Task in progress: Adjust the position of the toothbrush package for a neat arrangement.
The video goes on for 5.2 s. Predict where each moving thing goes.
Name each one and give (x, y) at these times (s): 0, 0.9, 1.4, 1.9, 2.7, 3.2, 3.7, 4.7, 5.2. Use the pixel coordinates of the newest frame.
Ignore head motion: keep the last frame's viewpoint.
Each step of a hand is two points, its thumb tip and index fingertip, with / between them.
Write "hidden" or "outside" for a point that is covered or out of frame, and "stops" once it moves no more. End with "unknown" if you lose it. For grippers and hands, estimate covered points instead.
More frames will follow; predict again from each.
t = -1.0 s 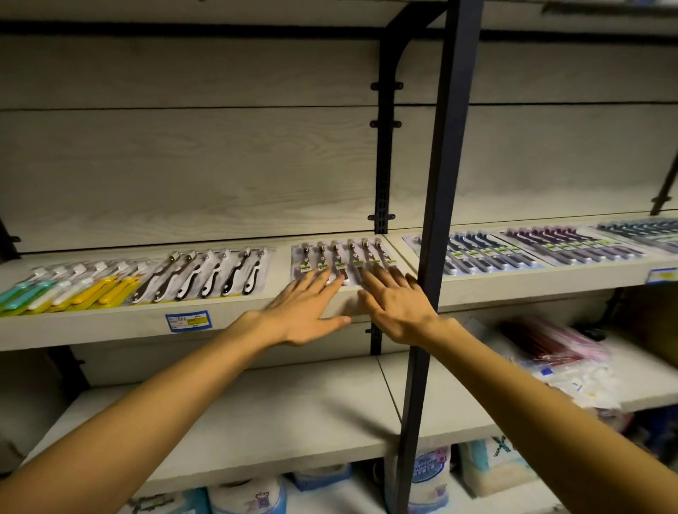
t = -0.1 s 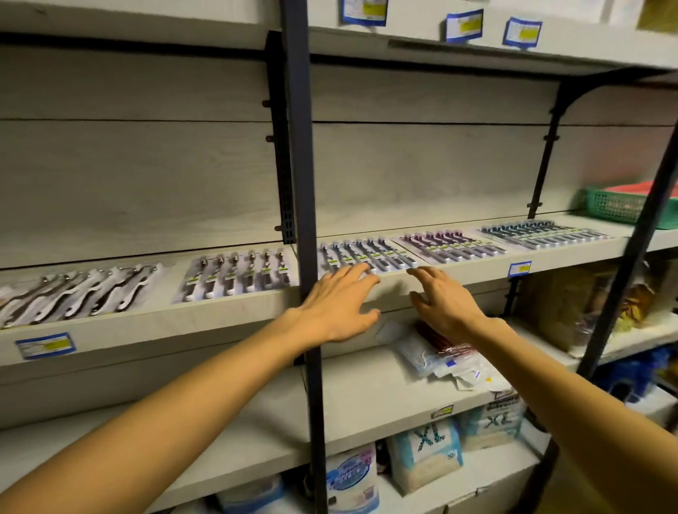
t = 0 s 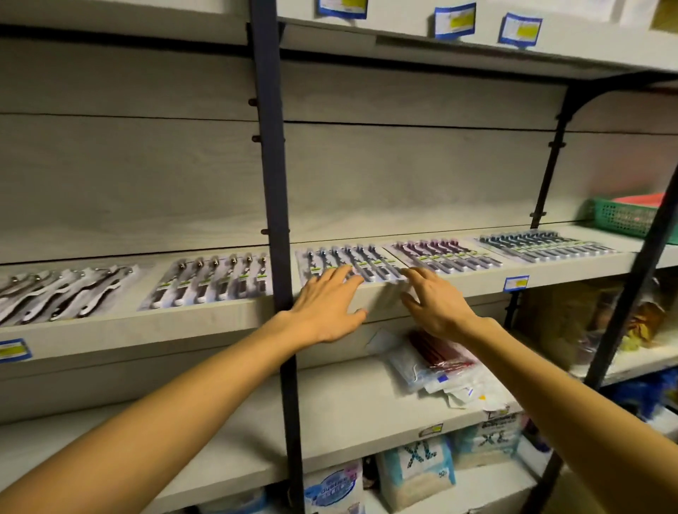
blue toothbrush multipack: (351, 263) (341, 263) (339, 266) (337, 265) (353, 266) stops
black-and-white toothbrush multipack: (55, 294) (55, 294) (55, 294) (55, 294) (55, 294) (55, 294) (55, 294) (47, 296) (40, 295)
left hand: (364, 310)/(360, 275) (361, 278)/(334, 260) (365, 289)/(342, 265) (361, 312)/(345, 269) (217, 333)/(225, 310) (175, 296)/(167, 276) (189, 290)/(193, 269) (18, 300)/(34, 283) (36, 307)/(46, 280)
right hand: (402, 293)/(402, 269) (372, 271)/(371, 256) (370, 277)/(371, 257) (366, 282)/(358, 265) (281, 349)/(275, 342) (209, 282)/(219, 262) (220, 272)/(228, 290) (62, 296)/(92, 271) (60, 303)/(88, 296)

